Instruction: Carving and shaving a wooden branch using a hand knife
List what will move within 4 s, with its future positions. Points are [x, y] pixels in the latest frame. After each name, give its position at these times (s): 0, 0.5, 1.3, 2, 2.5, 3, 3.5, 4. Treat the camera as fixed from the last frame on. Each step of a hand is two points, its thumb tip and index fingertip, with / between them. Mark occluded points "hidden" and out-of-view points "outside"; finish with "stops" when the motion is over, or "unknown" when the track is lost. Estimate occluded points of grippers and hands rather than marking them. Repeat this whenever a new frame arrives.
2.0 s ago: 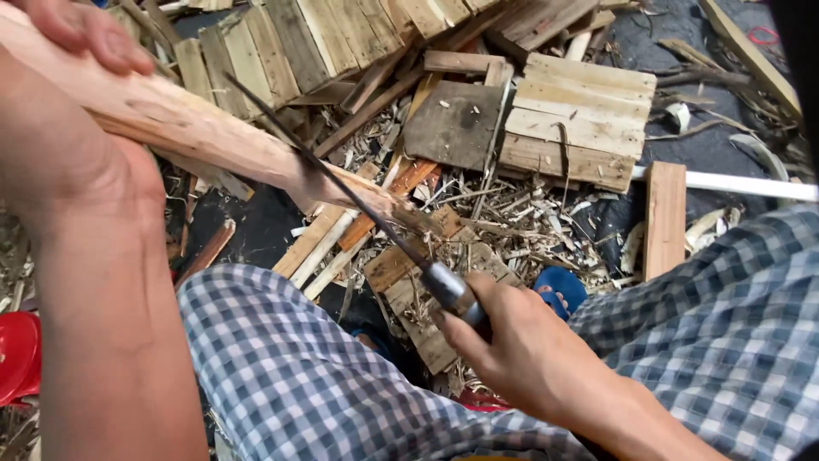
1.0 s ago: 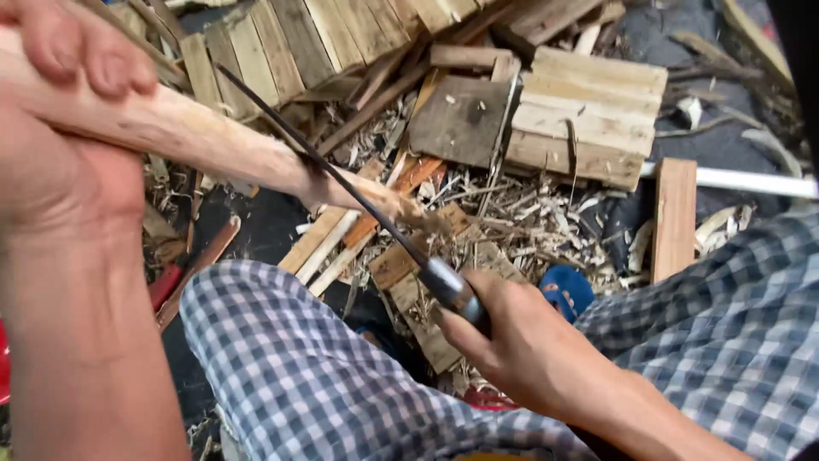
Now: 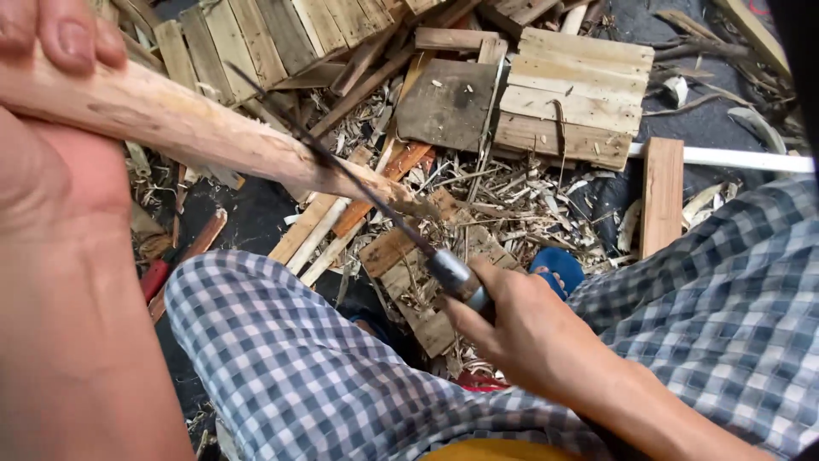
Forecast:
peeled wooden branch: [220, 136] [217, 142] [220, 144] [210, 149] [213, 151] [213, 155] [218, 147] [225, 151]
long-bladed hand knife: [390, 215] [414, 233] [380, 218] [433, 231] [437, 227] [444, 231] [465, 218] [437, 237]
left hand: outside/[5, 51] outside/[19, 51] outside/[34, 60] outside/[28, 70] outside/[20, 70] outside/[6, 61] outside/[11, 64] [15, 43]/[28, 90]
right hand: [452, 310]/[468, 323] [458, 313]/[471, 322] [445, 308]/[455, 320] [470, 303]/[479, 316] [470, 299]/[479, 310] [473, 295]/[487, 312] [489, 290]/[510, 315] [466, 304]/[477, 315]

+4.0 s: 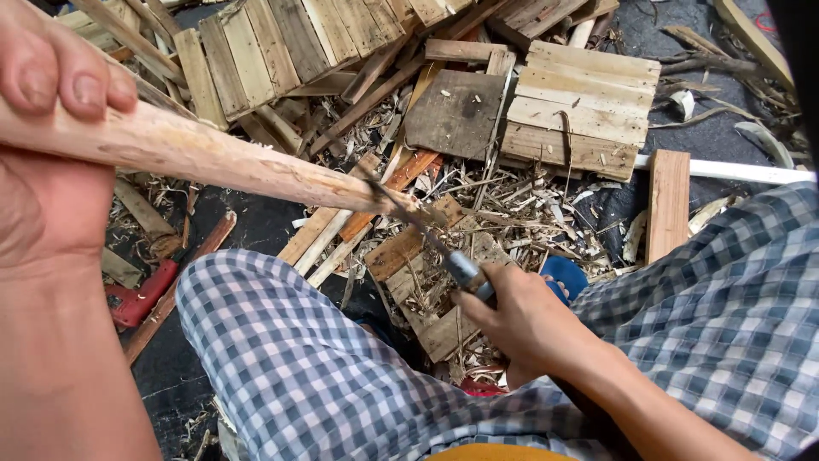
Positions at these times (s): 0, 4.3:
peeled wooden branch: [215, 158] [236, 115]
long-bladed hand knife: [433, 238] [422, 221]
left hand: outside/[13, 100] outside/[72, 1]

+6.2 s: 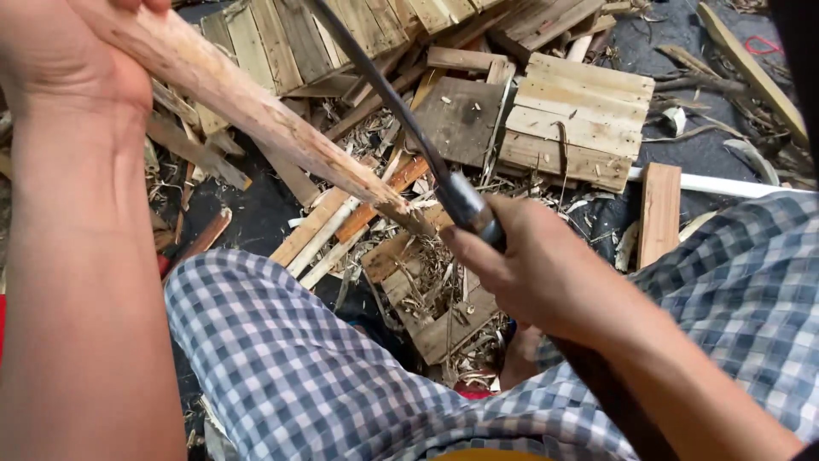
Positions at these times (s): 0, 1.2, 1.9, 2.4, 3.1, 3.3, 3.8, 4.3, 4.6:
peeled wooden branch: hidden [264, 127] [249, 152] [240, 147] [240, 144] [215, 169] [213, 188] [220, 183] [224, 195]
long-bladed hand knife: [412, 128] [386, 203] [450, 252] [452, 243] [439, 224] [422, 233] [412, 242] [393, 222] [414, 232]
right hand: [451, 253]/[472, 276] [441, 296]/[452, 314] [481, 309]/[493, 327] [475, 296]/[494, 324] [459, 282]/[473, 300] [453, 293]/[470, 310] [451, 309]/[467, 314] [435, 296]/[449, 309] [448, 293]/[456, 304]

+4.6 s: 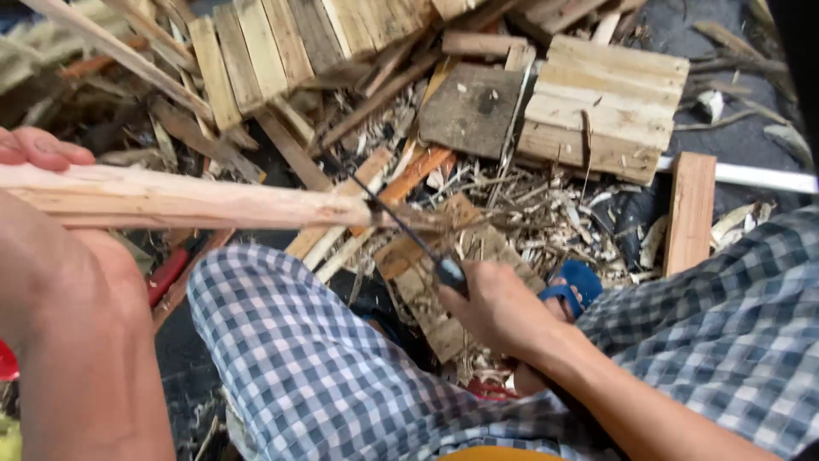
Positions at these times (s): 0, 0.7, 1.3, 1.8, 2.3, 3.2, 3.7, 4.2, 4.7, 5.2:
peeled wooden branch: [211, 205] [220, 186] [210, 178] [225, 167] [239, 170] [236, 169] [242, 153] [246, 162] [253, 162] [246, 167]
long-bladed hand knife: [412, 234] [415, 229] [413, 225] [410, 170] [431, 217] [413, 231] [431, 206] [408, 196] [422, 220] [436, 232]
left hand: outside/[13, 172] [18, 120]/[71, 140] outside/[37, 124] outside/[34, 90] [10, 30]/[72, 99] outside/[55, 101] outside/[65, 90] [15, 39]/[76, 89] [16, 4]/[94, 77] [33, 8]/[84, 64]
right hand: [449, 297]/[457, 308] [454, 296]/[466, 300] [451, 290]/[462, 295] [458, 275]/[470, 280] [459, 283]/[461, 292] [454, 296]/[459, 304] [468, 290]/[484, 293] [455, 280]/[464, 279] [453, 287]/[465, 297] [466, 287]/[476, 297]

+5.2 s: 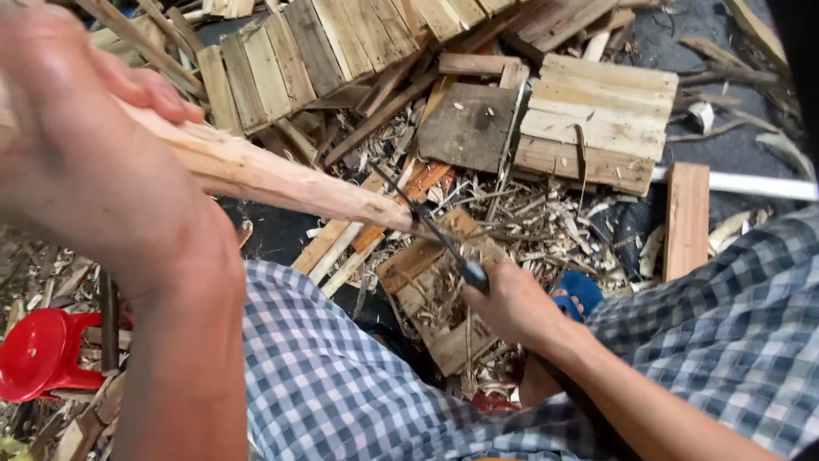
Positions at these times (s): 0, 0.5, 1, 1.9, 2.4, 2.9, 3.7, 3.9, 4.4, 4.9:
peeled wooden branch: [256, 174] [253, 167] [253, 174] [240, 190] [232, 193] [231, 197] [250, 200] [247, 195] [240, 193] [220, 198]
long-bladed hand knife: [442, 237] [434, 227] [446, 239] [449, 237] [414, 219] [413, 231] [420, 238] [395, 222] [405, 226] [440, 240]
left hand: [58, 25]/[104, 78] [34, 41]/[99, 99] [40, 43]/[100, 107] [11, 86]/[67, 139] outside/[48, 159] [1, 133]/[70, 145] [26, 89]/[73, 118] [15, 97]/[71, 120] [12, 94]/[67, 116] outside/[35, 121]
right hand: [472, 292]/[481, 302] [466, 295]/[473, 303] [474, 291]/[482, 299] [475, 293]/[480, 305] [457, 294]/[465, 305] [461, 309]/[469, 313] [456, 304]/[462, 307] [443, 297]/[448, 295] [449, 290]/[456, 297] [470, 288]/[475, 300]

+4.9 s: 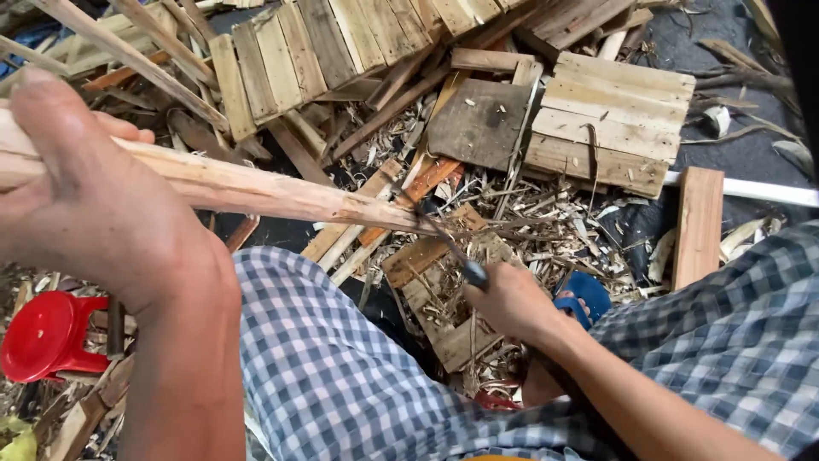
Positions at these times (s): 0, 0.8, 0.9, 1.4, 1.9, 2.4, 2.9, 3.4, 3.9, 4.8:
peeled wooden branch: [241, 188] [243, 184] [244, 183] [244, 176] [257, 187] [249, 183] [234, 166] [240, 165] [251, 159] [263, 171]
long-bladed hand knife: [448, 241] [422, 225] [419, 233] [455, 239] [445, 247] [414, 239] [451, 241] [453, 246] [482, 245] [454, 225]
left hand: [39, 86]/[70, 106] [24, 88]/[69, 101] [28, 89]/[77, 107] [40, 90]/[89, 104] [49, 88]/[107, 120] [33, 86]/[72, 129] [50, 58]/[28, 74] [99, 51]/[34, 58] [112, 67]/[27, 61] [30, 27]/[87, 92]
right hand: [476, 290]/[480, 302] [452, 286]/[458, 296] [453, 288]/[459, 300] [478, 292]/[486, 307] [474, 292]/[478, 303] [461, 300]/[462, 301] [475, 286]/[480, 301] [479, 283]/[486, 298] [501, 291]/[511, 305] [479, 273]/[487, 285]

